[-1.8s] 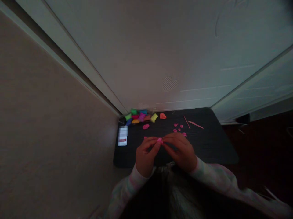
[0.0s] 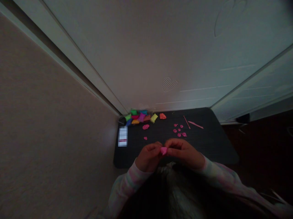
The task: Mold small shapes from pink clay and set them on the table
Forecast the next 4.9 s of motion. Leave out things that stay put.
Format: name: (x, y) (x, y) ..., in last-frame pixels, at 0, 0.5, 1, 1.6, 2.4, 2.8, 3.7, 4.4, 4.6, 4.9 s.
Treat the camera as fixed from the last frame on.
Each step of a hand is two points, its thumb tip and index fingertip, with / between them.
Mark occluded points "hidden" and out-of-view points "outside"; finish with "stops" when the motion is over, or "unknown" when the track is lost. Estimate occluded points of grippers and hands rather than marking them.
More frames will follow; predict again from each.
pink clay rosebud: (163, 150) (164, 153) (164, 151) (166, 153) (163, 146) (161, 145) (162, 143) hidden hidden hidden
left hand: (161, 149)/(162, 152) (160, 149)/(162, 153) (160, 148)/(163, 151) (166, 156)/(165, 156) (163, 148)/(164, 149) (162, 147)/(162, 148) (163, 147)/(163, 145) unknown
right hand: (166, 152)/(165, 151) (165, 153)/(166, 154) (166, 152)/(166, 152) (166, 152)/(166, 156) (165, 144)/(164, 147) (164, 144)/(164, 146) (164, 140)/(165, 146) unknown

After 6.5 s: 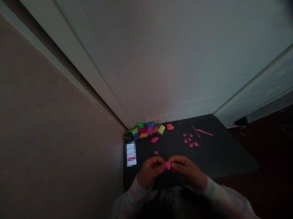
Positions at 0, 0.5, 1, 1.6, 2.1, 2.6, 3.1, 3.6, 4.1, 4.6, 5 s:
pink clay rosebud: (168, 165) (170, 165) (199, 161) (211, 170) (226, 177) (211, 169) (200, 172) (197, 179) (204, 192) (218, 211) (216, 206)
left hand: (167, 166)/(166, 168) (168, 167)/(170, 168) (193, 159)/(193, 155) (212, 170)/(209, 169) (229, 177)/(215, 173) (215, 170)/(210, 173) (206, 173)/(201, 174) (202, 181)/(196, 178) (210, 193)/(204, 194) (220, 217)/(219, 214) (220, 207)/(217, 210)
right hand: (169, 165)/(168, 167) (173, 166)/(170, 166) (202, 164)/(198, 160) (214, 171)/(209, 172) (229, 177)/(220, 175) (217, 171)/(213, 171) (206, 173)/(204, 176) (202, 180)/(201, 180) (209, 197)/(205, 194) (220, 213)/(219, 215) (220, 207)/(216, 207)

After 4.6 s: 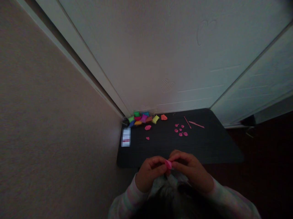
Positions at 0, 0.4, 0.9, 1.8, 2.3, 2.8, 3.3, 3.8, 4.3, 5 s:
pink clay rosebud: (168, 164) (170, 163) (165, 140) (164, 131) (163, 129) (157, 126) stops
left hand: (168, 166)/(170, 168) (171, 162)/(171, 167) (162, 141)/(165, 144) (163, 132)/(164, 131) (159, 129)/(161, 128) (156, 126)/(155, 126) (158, 126)/(157, 125) (158, 126)/(158, 126) (159, 128)/(158, 126) (157, 129)/(158, 126)
right hand: (169, 165)/(169, 166) (171, 163)/(170, 164) (168, 145)/(165, 136) (163, 130)/(162, 130) (162, 127)/(162, 129) (163, 130)/(161, 127) (161, 128)/(159, 127) (160, 129)/(159, 127) stops

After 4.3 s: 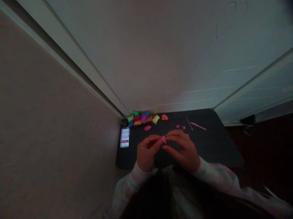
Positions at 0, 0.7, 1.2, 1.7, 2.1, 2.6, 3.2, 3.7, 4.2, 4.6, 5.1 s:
pink clay rosebud: (163, 140) (163, 139) (165, 141) (164, 139) (164, 141) (165, 142) (165, 143) (166, 144) (168, 145) (166, 144) (165, 143)
left hand: (163, 141)/(162, 139) (161, 142)/(162, 139) (162, 145)/(166, 141) (162, 144)/(165, 141) (163, 145)/(165, 141) (161, 144)/(164, 142) (163, 145)/(163, 143) (161, 148)/(163, 145) (163, 150)/(166, 144) (163, 148)/(165, 144) (162, 146)/(165, 144)
right hand: (164, 146)/(163, 141) (165, 145)/(164, 143) (165, 143)/(165, 144) (166, 144)/(163, 144) (166, 143)/(164, 145) (165, 145)/(163, 146) (165, 147)/(164, 147) (167, 147)/(167, 149) (168, 147)/(168, 149) (167, 147)/(166, 148) (166, 148)/(164, 147)

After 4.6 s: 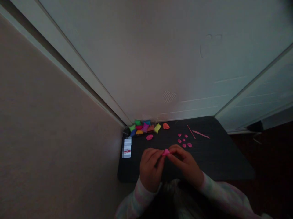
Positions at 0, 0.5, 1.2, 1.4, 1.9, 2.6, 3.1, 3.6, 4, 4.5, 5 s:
pink clay rosebud: (166, 152) (165, 151) (164, 153) (165, 155) (159, 155) (166, 158) (168, 157) (167, 156) (170, 147) (192, 150) (193, 140)
left hand: (163, 156)/(165, 153) (162, 154)/(165, 152) (163, 156)/(164, 153) (163, 157)/(165, 155) (158, 156)/(158, 153) (165, 160)/(163, 156) (163, 159)/(162, 154) (161, 157)/(165, 155) (159, 155)/(158, 149) (155, 157)/(157, 154) (155, 156)/(157, 155)
right hand: (167, 155)/(167, 157) (166, 156)/(164, 156) (166, 157)/(164, 157) (167, 158)/(165, 159) (172, 154)/(168, 154) (166, 157)/(166, 160) (167, 155)/(167, 157) (166, 155)/(167, 157) (169, 146)/(171, 148) (191, 147)/(189, 146) (191, 140)/(191, 137)

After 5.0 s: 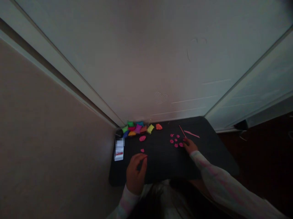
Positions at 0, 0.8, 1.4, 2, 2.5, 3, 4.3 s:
small pink clay lump: (142, 150) (142, 150) (143, 151) (144, 150) (150, 153) (148, 148) (153, 158)
left hand: (145, 159)/(147, 157) (136, 156)/(137, 154) (144, 150)/(143, 148) (146, 149)/(147, 151) (151, 153)/(153, 156) (149, 151)/(155, 155) (152, 164)/(159, 163)
right hand: (183, 140)/(183, 138) (188, 147)/(188, 144) (188, 157)/(188, 153) (172, 154)/(172, 153) (154, 157)/(151, 153) (154, 157)/(149, 154) (160, 159)/(157, 163)

